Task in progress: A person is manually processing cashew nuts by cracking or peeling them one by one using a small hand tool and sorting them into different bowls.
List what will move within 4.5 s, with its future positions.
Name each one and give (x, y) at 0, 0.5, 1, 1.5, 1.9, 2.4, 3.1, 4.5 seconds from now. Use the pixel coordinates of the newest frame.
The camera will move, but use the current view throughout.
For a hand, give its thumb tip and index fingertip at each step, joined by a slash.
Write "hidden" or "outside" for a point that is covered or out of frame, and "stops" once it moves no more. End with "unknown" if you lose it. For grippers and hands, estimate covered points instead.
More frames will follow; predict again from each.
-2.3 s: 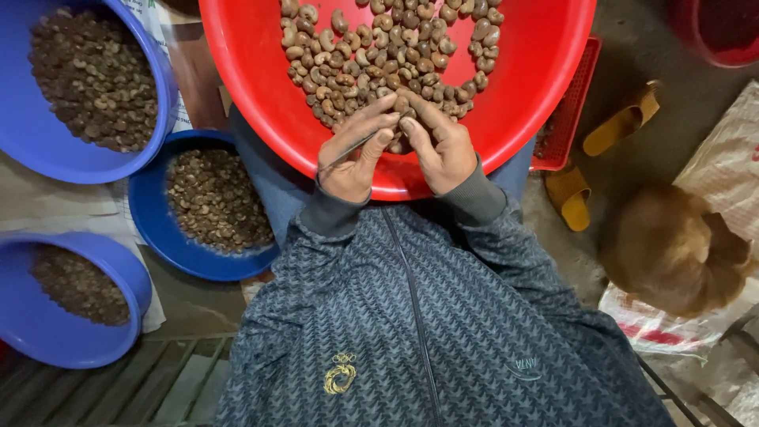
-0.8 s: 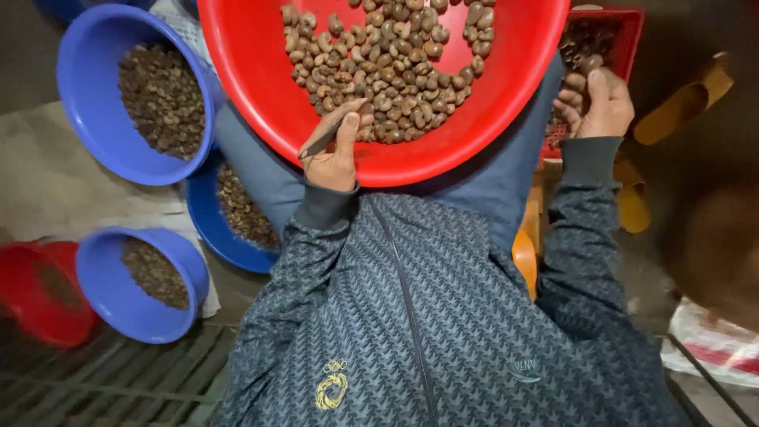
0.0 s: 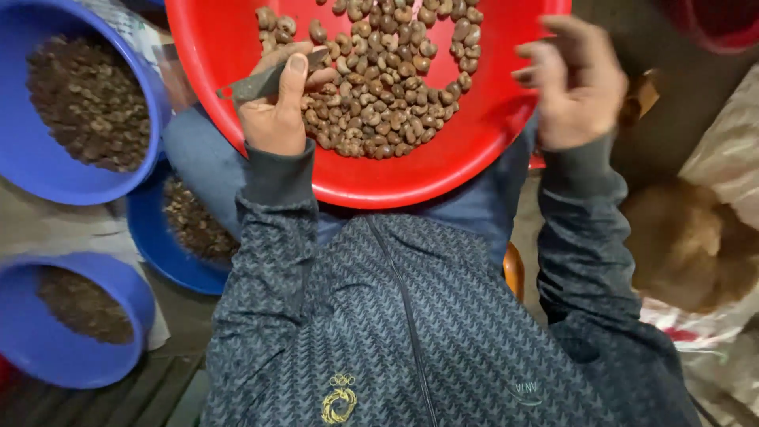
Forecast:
small flat metal knife: (273, 79) (234, 92) (255, 94) (264, 93) (310, 115) (312, 108) (301, 107) (297, 103)
left hand: (298, 66)/(305, 50) (254, 73)/(265, 60) (284, 82)/(288, 65) (293, 82)/(295, 63) (350, 102)/(352, 82) (341, 94)/(351, 78) (337, 94)/(343, 76) (336, 91)/(340, 77)
right hand: (542, 54)/(547, 25) (460, 52)/(462, 36) (463, 43)/(463, 23) (432, 49)/(435, 28) (373, 98)/(362, 81) (364, 103)/(361, 83) (360, 100)/(361, 75) (354, 100)/(368, 88)

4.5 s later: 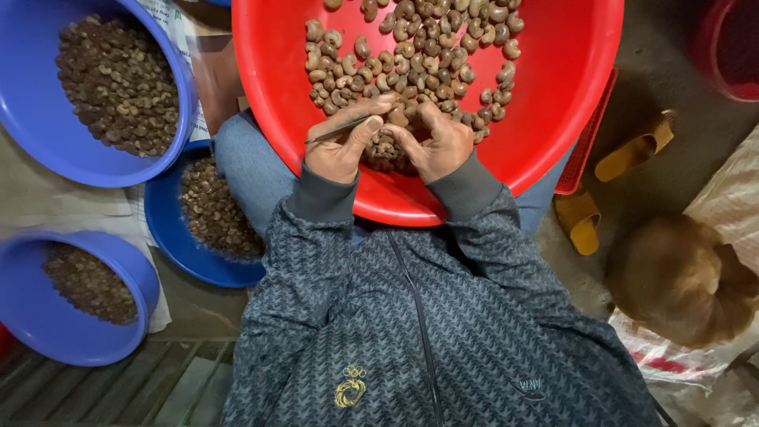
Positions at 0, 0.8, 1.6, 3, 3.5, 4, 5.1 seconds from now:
small flat metal knife: (344, 127) (344, 127) (348, 128) (345, 126) (348, 131) (348, 134) (318, 103)
left hand: (383, 120)/(388, 107) (384, 118)/(389, 106) (383, 121)/(390, 109) (382, 120)/(388, 105) (388, 122)/(393, 109) (386, 123)/(391, 110) (348, 92)/(357, 84)
right hand: (394, 126)/(410, 118) (394, 128)/(402, 120) (392, 129)/(400, 125) (404, 123)/(403, 105) (405, 124)/(411, 92) (404, 125)/(413, 97) (606, 109)/(606, 107)

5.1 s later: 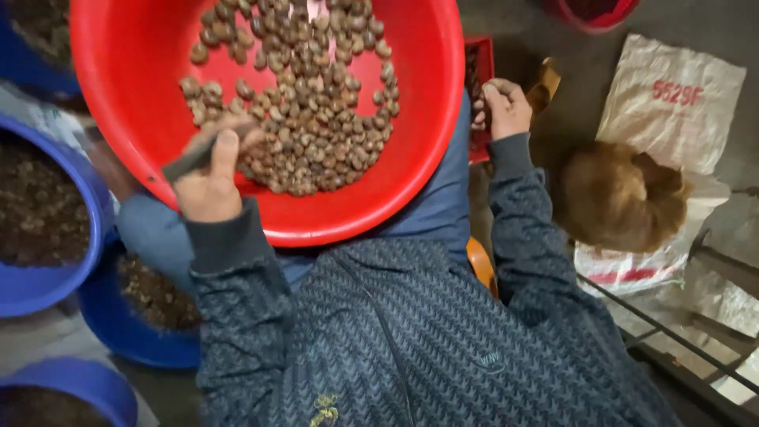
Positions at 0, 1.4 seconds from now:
right hand: (490, 86)/(491, 83) (317, 151)/(307, 130)

